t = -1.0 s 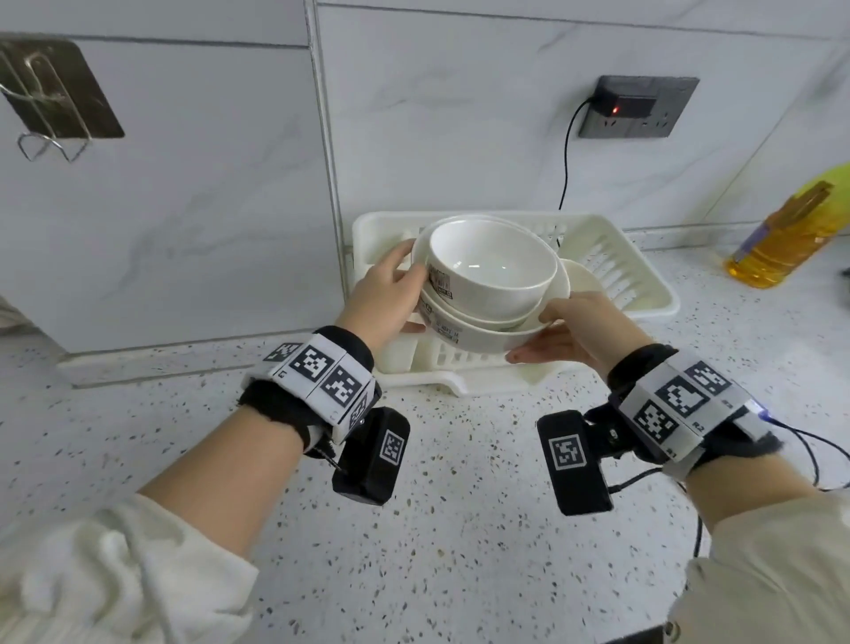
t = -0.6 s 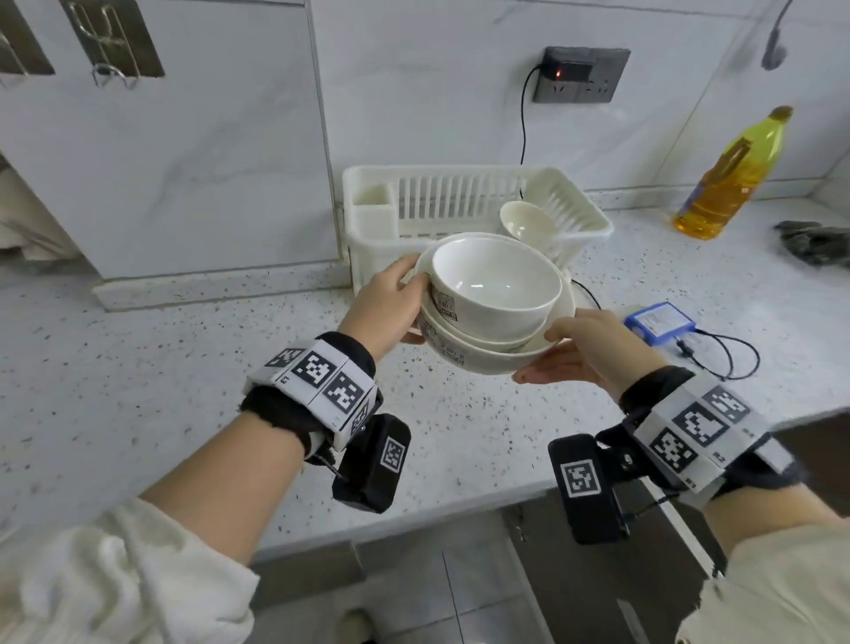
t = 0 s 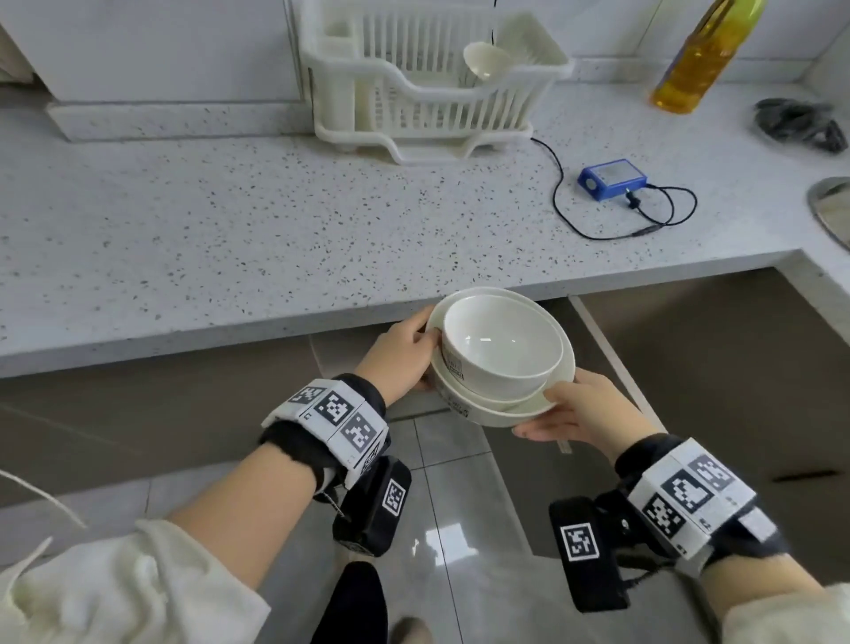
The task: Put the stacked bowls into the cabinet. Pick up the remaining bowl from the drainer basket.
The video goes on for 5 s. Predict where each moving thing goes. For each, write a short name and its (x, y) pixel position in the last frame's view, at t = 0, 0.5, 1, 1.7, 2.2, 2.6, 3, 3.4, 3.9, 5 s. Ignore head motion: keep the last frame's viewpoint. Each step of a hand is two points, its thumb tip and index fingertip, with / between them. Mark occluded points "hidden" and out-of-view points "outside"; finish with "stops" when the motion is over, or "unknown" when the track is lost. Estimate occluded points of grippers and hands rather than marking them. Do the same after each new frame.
stack of white bowls: (501, 355) (427, 380) (389, 349) (379, 332) hidden hidden hidden hidden hidden hidden
small cream bowl: (487, 62) (487, 62) (487, 62) (487, 62) (487, 62) (487, 62) (487, 62) (492, 67) (493, 79) (450, 44)
left hand: (441, 322)/(457, 300) (392, 370)/(401, 352) (362, 359)/(357, 338) (364, 348)/(344, 327) (397, 317)/(409, 328) (408, 105)/(424, 107) (450, 21)/(452, 24) (481, 51)/(474, 56) (472, 78)/(466, 92) (412, 51)/(404, 32)
right hand: (547, 402)/(522, 380) (459, 413)/(448, 393) (415, 370)/(411, 359) (404, 344)/(402, 340) (427, 324)/(413, 331) (477, 141)/(459, 148) (533, 42)/(519, 45) (520, 69)/(520, 73) (523, 75)/(530, 79) (503, 50)/(484, 39)

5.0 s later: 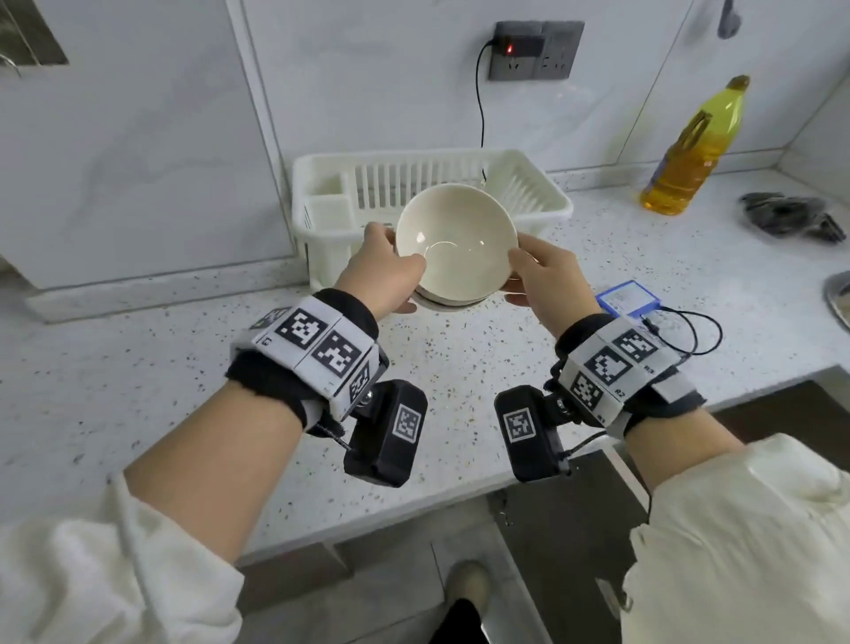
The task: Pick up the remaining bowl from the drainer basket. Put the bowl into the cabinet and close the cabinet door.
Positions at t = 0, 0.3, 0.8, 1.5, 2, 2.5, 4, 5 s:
small cream bowl: (456, 246) (464, 368) (561, 581) (484, 492) (473, 457) (478, 462) (492, 516) hidden
brown cabinet door: (571, 544) (571, 544) (571, 544) (571, 544) (571, 544) (571, 544) (566, 636) (459, 527)
left hand: (416, 264)/(404, 234) (421, 395)/(405, 350) (528, 608)/(501, 557) (465, 508)/(454, 487) (459, 469)/(452, 455) (462, 469)/(454, 455) (426, 528)/(418, 470) (331, 523)/(314, 468)
right hand: (514, 252)/(490, 233) (531, 379)/(504, 345) (618, 598)/(583, 555) (512, 494)/(501, 481) (496, 455)/(495, 451) (499, 469)/(497, 463) (611, 616)/(612, 588) (412, 540)/(425, 493)

